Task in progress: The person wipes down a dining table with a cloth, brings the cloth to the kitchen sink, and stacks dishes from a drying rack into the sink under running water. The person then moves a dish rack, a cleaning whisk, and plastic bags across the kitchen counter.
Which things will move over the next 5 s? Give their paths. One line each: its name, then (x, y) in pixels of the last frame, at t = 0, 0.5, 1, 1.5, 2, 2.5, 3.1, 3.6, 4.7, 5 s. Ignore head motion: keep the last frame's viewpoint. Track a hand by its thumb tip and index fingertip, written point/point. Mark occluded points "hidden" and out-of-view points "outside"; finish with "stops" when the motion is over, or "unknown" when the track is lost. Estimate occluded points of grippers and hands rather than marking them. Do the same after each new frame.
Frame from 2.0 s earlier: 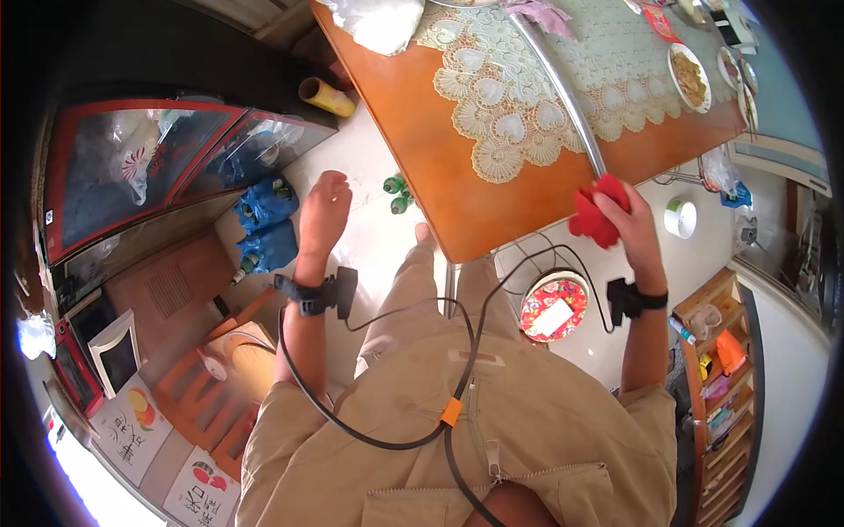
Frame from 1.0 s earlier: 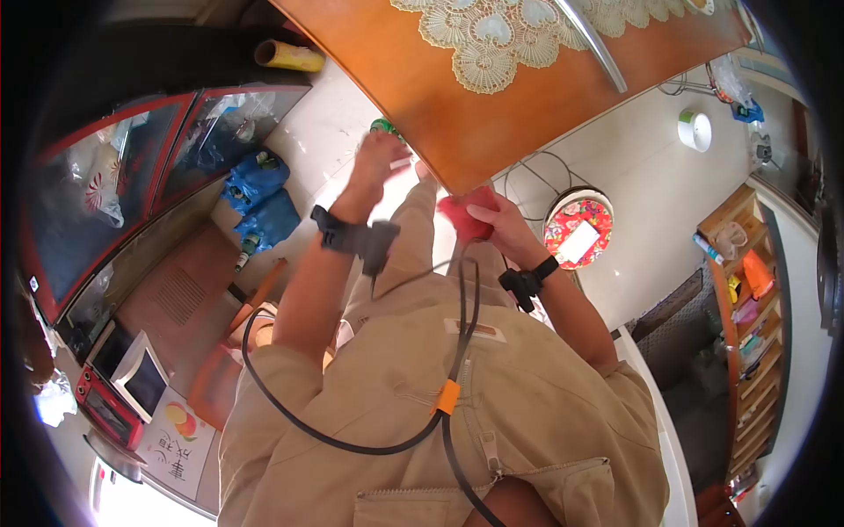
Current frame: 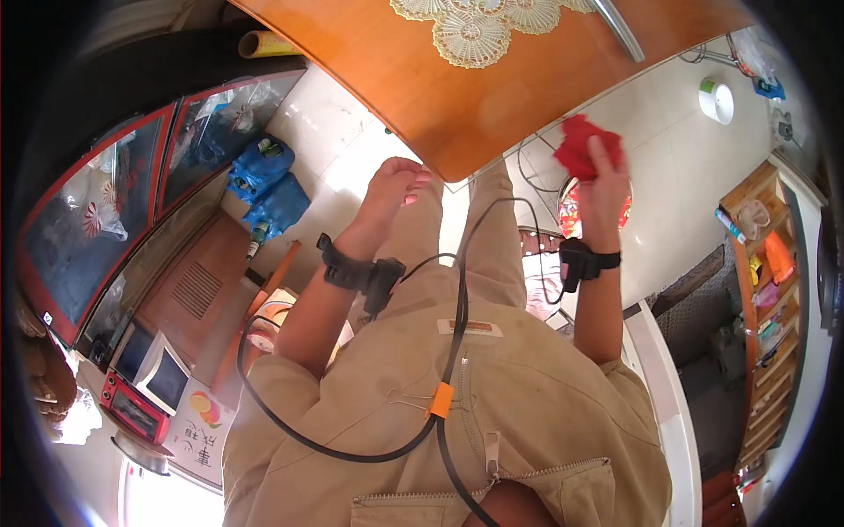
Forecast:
red cloth: (584, 148) (458, 209) (509, 176) (513, 176) (499, 180) (535, 169) (575, 128) (578, 127) (440, 78) outside
thin table edge strip: hidden hidden (474, 179) (485, 174) (501, 167) (498, 169) (499, 166) (510, 154) hidden hidden
left hand: (418, 170)/(419, 165) (439, 199)/(460, 186) (450, 204)/(460, 190) (457, 208)/(466, 192) (456, 203)/(469, 189) (448, 210)/(457, 192) (460, 176)/(474, 186) (448, 174)/(461, 184) unknown
right hand: (597, 135)/(599, 126) (463, 217)/(455, 195) (502, 137)/(496, 147) (509, 144)/(503, 154) (499, 169)/(493, 153) (534, 173)/(528, 160) (595, 74)/(573, 83) (587, 80)/(577, 95) (452, 142)/(418, 117) outside

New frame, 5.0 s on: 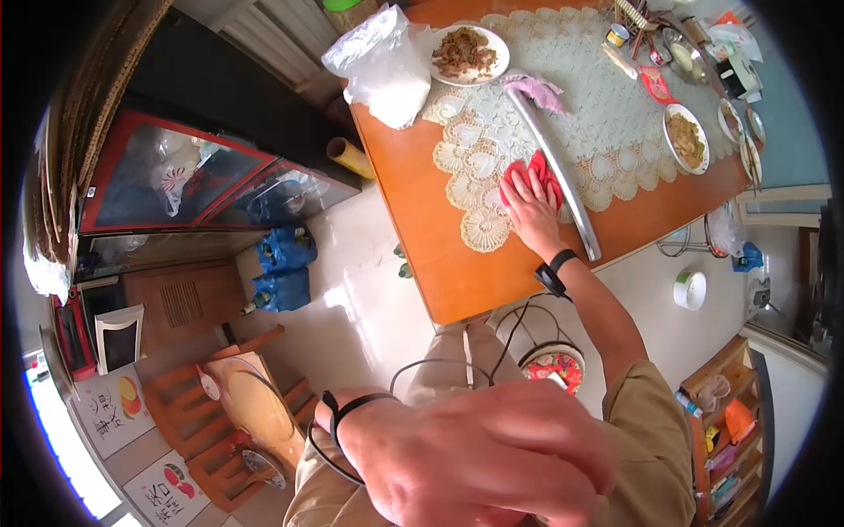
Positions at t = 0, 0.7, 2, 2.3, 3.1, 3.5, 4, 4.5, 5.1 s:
red cloth: (531, 184) (573, 249) (563, 178) (626, 107) (544, 83) (560, 33) (459, 21) outside (436, 24)
long roll of plastic wrap: (557, 169) (557, 169) (469, 213) (472, 193) stops
pink and grey rag: (537, 92) (537, 92) (537, 92) (537, 92) (588, 170) stops
white plate of brown meat: (467, 55) (467, 55) (467, 55) (467, 55) (467, 55) (467, 55) (495, 92) stops
left hand: outside (531, 394)/(548, 409) (508, 255)/(504, 245) (495, 208)/(487, 201) (592, 153)/(590, 143) (465, 77)/(469, 86) (496, 120)/(499, 125) (498, 119)/(501, 128) (424, 87)/(429, 96)
right hand: (510, 203)/(506, 178) (552, 271)/(554, 245) (580, 196)/(566, 183) (617, 107)/(610, 84) (555, 88)/(540, 75) (549, 30)/(541, 17) (455, 25)/(441, 24) outside (417, 31)/(408, 21)

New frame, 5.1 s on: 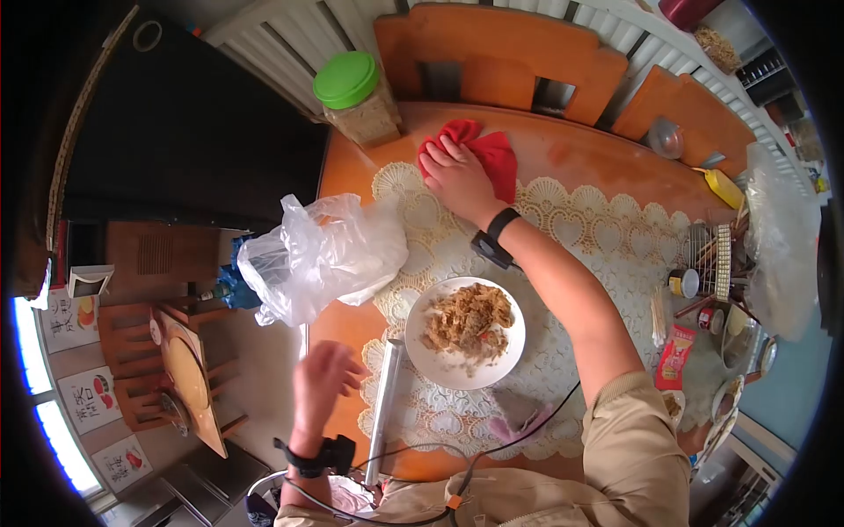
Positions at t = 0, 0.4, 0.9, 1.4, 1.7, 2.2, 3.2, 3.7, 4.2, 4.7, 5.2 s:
red cloth: (471, 158) (595, 148) (569, 345) (655, 202) (638, 263) (575, 425) (627, 360) (628, 338) (628, 338) (645, 285) (672, 250)
white plate of brown meat: (464, 332) (464, 332) (464, 332) (464, 332) (474, 303) (488, 240) stops
clear packet of wooden sticks: (661, 316) (661, 316) (661, 316) (661, 316) (661, 316) (661, 316) (584, 297) (507, 355) (477, 379) (451, 365) (447, 351)
small yellow can with white lid: (683, 283) (683, 283) (683, 283) (683, 283) (683, 283) (683, 283) (683, 283) (673, 285) (555, 300) (566, 302) (566, 302)
left hand: (345, 347)/(351, 351) (329, 356)/(336, 362) (402, 375)/(406, 381) (429, 372)/(441, 377) (438, 344)/(450, 348) (481, 341)/(486, 333) (563, 321)/(561, 317) (488, 373)/(487, 370) (456, 410)/(459, 402) (437, 389)/(439, 384) (425, 379)/(434, 373)
right hand: (428, 176)/(426, 152) (567, 131)/(574, 116) (534, 357)/(544, 331) (636, 178)/(655, 167) (613, 249)/(639, 234) (555, 418)/(582, 399) (597, 363)/(620, 337) (688, 287)/(689, 276) (569, 316)/(568, 304) (619, 298)/(631, 275) (650, 244)/(669, 229)

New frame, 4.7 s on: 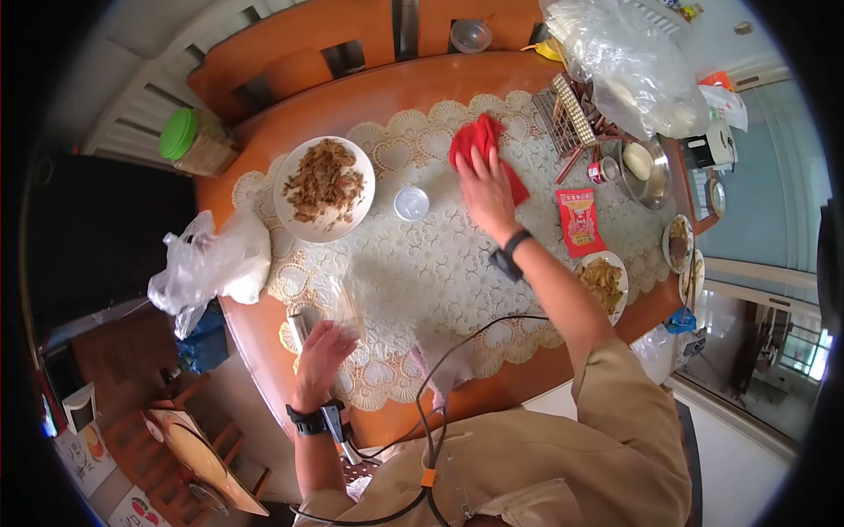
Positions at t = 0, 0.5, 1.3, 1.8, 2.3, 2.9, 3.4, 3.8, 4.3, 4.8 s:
red cloth: (484, 155) (518, 122) (532, 336) (630, 322) (582, 329) (559, 332) stops
white plate of stir-fried cabbage: (600, 287) (600, 287) (600, 287) (594, 292) (528, 312) (472, 307) stops
wicker basket rack: (568, 116) (568, 116) (568, 116) (568, 116) (568, 116) (571, 115) (536, 109) (456, 84) (442, 69) (442, 69)
large clear plastic bag of food: (622, 69) (622, 69) (622, 69) (622, 69) (622, 69) (633, 68) (584, 48) (464, 4) outside outside
left hand: (333, 326)/(335, 321) (321, 321)/(328, 314) (403, 387)/(392, 368) (568, 320)/(562, 311) (503, 346)/(501, 335) (451, 363)/(450, 361) (510, 306)/(502, 300) (498, 313)/(491, 306) (571, 282)/(561, 275) (636, 368)/(623, 353)
right hand: (464, 178)/(462, 153) (489, 126)/(505, 105) (506, 359)/(512, 338) (626, 348)/(631, 334) (576, 358)/(573, 347) (627, 150)/(618, 141) (588, 108)/(583, 105) (504, 49)/(495, 45) (603, 175)/(595, 176) (653, 194)/(647, 192)

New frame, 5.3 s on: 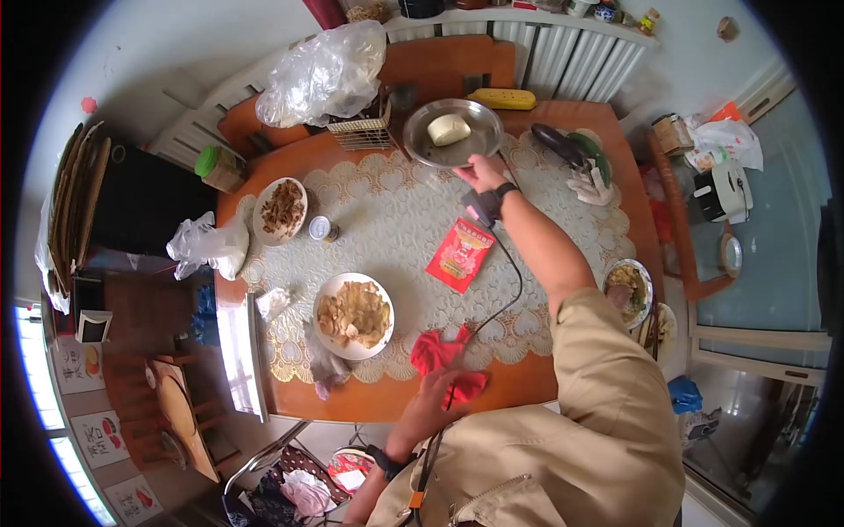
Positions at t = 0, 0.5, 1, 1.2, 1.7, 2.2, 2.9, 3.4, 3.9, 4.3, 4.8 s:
white steamed bun: (448, 129) (432, 112) stops
purple eggplant: (557, 144) (557, 144) (557, 141) (542, 138) (555, 128) (447, 136) stops
green cucumber: (591, 152) (591, 152) (591, 152) (591, 152) (566, 127) (432, 117) (444, 123) stops
white rag: (589, 188) (589, 188) (589, 188) (589, 188) (589, 188) (539, 140) (493, 104) (414, 333) (349, 387) stops
red seasoning packet: (460, 254) (460, 254) (460, 254) (460, 254) (460, 254) (460, 254) (460, 254) (460, 254) (460, 254) (412, 227) (309, 273)
left hand: (466, 402)/(456, 370) (491, 416)/(501, 390) (495, 411)/(509, 383) (497, 409)/(510, 380) (485, 404)/(496, 377) (489, 399)/(502, 374) (480, 418)/(495, 388) (454, 462)/(479, 443) (410, 485)/(429, 466) (404, 490)/(425, 469) (418, 485)/(441, 466)
right hand: (466, 153)/(466, 150) (521, 167)/(523, 162) (569, 165)/(581, 160) (550, 165)/(566, 154) (551, 142)/(563, 139) (469, 132)/(461, 119) (509, 80)/(510, 77) (410, 308)/(409, 305) (405, 307)/(408, 290) (402, 244)/(401, 233) (421, 395)/(412, 375)

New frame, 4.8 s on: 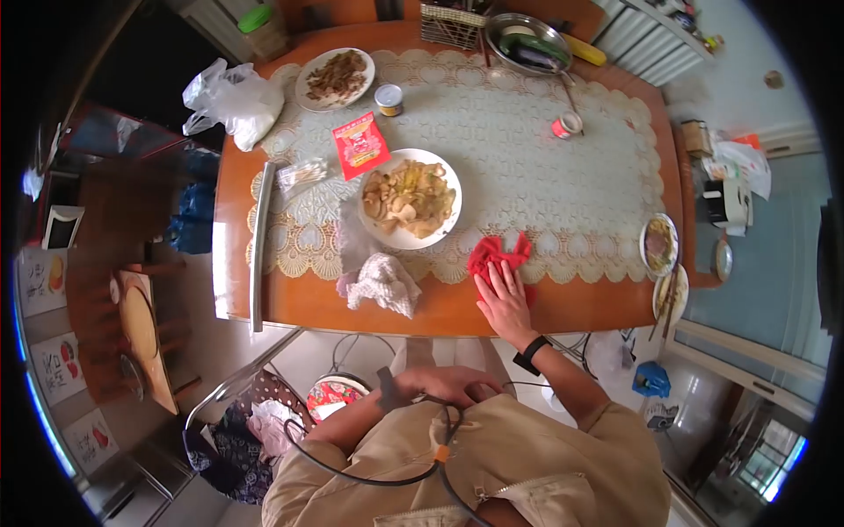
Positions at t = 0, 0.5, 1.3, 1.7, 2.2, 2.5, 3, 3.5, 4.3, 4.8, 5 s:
red cloth: (497, 261) (524, 132) (598, 139) (540, 129) (573, 87) (646, 103) (585, 109) (563, 118) (483, 261) (574, 283) (472, 300)
small red jar: (567, 125) (567, 125) (567, 125) (483, 95) (445, 104) stops
brown chopsticks: (571, 99) (571, 99) (571, 99) (499, 112) stops
right hand: (477, 300)/(474, 272) (502, 137)/(509, 116) (597, 118)/(596, 116) (557, 118)/(556, 114) (571, 89)/(574, 75) (638, 97)/(643, 92) (600, 118)/(599, 106) (571, 122)/(577, 108) (493, 291)/(490, 272) (564, 302)/(577, 283) (477, 333)/(472, 318)

